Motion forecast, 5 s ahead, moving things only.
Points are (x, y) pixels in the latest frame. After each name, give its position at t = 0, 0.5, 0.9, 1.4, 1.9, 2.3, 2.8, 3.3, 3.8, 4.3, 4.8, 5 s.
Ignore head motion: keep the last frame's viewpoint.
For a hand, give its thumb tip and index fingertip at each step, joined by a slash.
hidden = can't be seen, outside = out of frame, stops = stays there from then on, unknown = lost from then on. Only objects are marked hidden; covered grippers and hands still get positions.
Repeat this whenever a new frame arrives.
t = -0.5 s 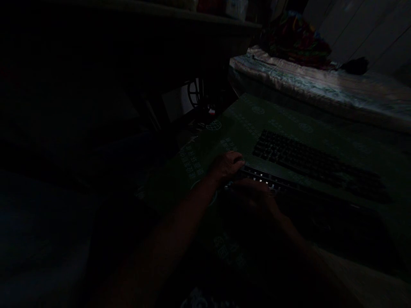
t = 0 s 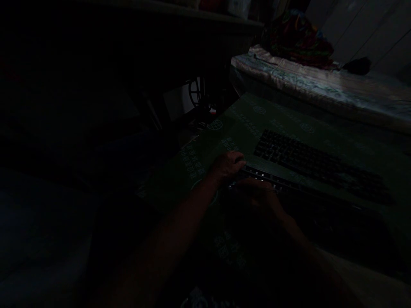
small cleaning brush: (238, 186) (241, 184) (246, 186) (241, 191) (242, 195) (243, 193) (245, 196) (247, 199) (248, 195) (249, 197) (246, 196) (254, 185)
right hand: (239, 191)/(233, 191) (242, 191)/(237, 192) (245, 191)/(240, 192) (242, 196)/(237, 198) (241, 199)/(238, 200) (242, 199)/(239, 199) (244, 201)/(242, 202) (249, 205)/(246, 204) (247, 201)/(246, 202) (248, 204)/(247, 204) (247, 202)/(245, 202) (252, 191)/(251, 188)

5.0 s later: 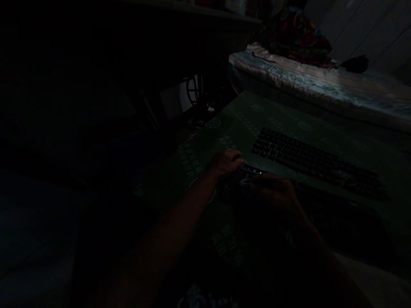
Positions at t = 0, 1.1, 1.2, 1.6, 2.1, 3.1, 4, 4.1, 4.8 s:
small cleaning brush: (252, 183) (248, 195) (251, 196) (248, 193) (249, 191) (258, 189) (259, 193) (255, 193) (249, 194)
right hand: (249, 188)/(248, 186) (248, 204)/(245, 203) (252, 202)/(248, 201) (250, 200)/(248, 199) (250, 199)/(248, 199) (257, 198)/(254, 197) (257, 202)/(254, 201) (256, 201)/(253, 200) (249, 202)/(246, 203)

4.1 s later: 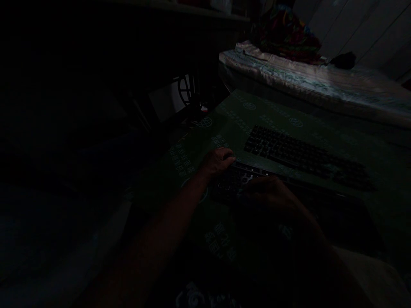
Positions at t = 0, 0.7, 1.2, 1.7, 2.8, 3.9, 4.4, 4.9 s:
small cleaning brush: (247, 191) (240, 192) (242, 190) (246, 184) (243, 182) (239, 177) (244, 178) (239, 173)
right hand: (248, 198)/(244, 197) (240, 200)/(238, 201) (246, 198)/(244, 198) (248, 190)/(243, 191) (243, 188)/(239, 187) (238, 183)/(234, 183) (243, 180)/(240, 180) (239, 177)/(234, 178)

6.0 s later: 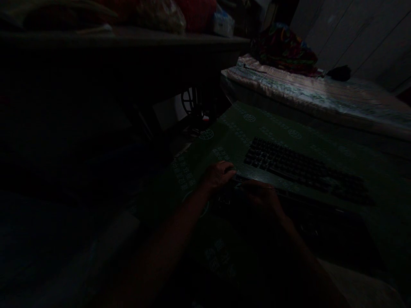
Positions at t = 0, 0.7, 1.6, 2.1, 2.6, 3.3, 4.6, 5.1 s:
small cleaning brush: (243, 187) (249, 183) (251, 187) (258, 185) (253, 188) (252, 187) (263, 186) (262, 187)
right hand: (243, 190)/(239, 190) (248, 185)/(245, 185) (246, 190)/(246, 190) (259, 185)/(257, 186) (251, 192)/(248, 192) (250, 189)/(248, 190) (261, 188)/(260, 187) (261, 187)/(260, 188)

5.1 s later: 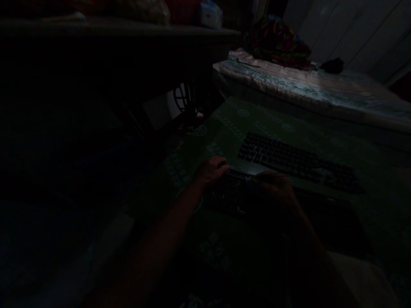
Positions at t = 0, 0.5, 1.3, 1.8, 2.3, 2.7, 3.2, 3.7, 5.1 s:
small cleaning brush: (254, 181) (249, 181) (251, 181) (248, 183) (249, 185) (247, 188) (249, 183) (243, 183) (250, 182)
left hand: (229, 167)/(228, 165) (228, 167)/(228, 165) (226, 186)/(228, 170) (225, 195)/(229, 178) (224, 195)/(228, 178) (225, 195)/(228, 178) (225, 195)/(228, 178) (225, 195)/(228, 178) (224, 191)/(228, 177)
right hand: (253, 181)/(253, 182) (249, 183)/(247, 184) (250, 182)/(251, 182) (246, 185)/(246, 185) (244, 186)/(246, 187) (244, 187)/(245, 188) (246, 185)/(246, 187) (241, 187)/(240, 187) (250, 184)/(250, 185)

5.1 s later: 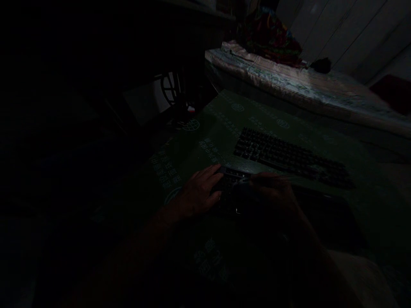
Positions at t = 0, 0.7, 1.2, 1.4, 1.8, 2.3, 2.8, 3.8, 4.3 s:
small cleaning brush: (249, 181) (252, 181) (252, 183) (263, 183) (261, 182) (264, 184) (267, 184) (268, 183) (273, 183)
left hand: (219, 192)/(224, 176) (216, 190)/(222, 176) (215, 190)/(223, 176) (216, 190)/(222, 176) (221, 196)/(225, 182) (225, 213)/(228, 184) stops
right hand: (249, 184)/(249, 184) (253, 186)/(252, 185) (253, 187)/(251, 188) (263, 185)/(262, 184) (261, 184)/(260, 182) (263, 188)/(261, 188) (267, 188)/(264, 189) (270, 188)/(268, 189) (274, 189)/(272, 190)

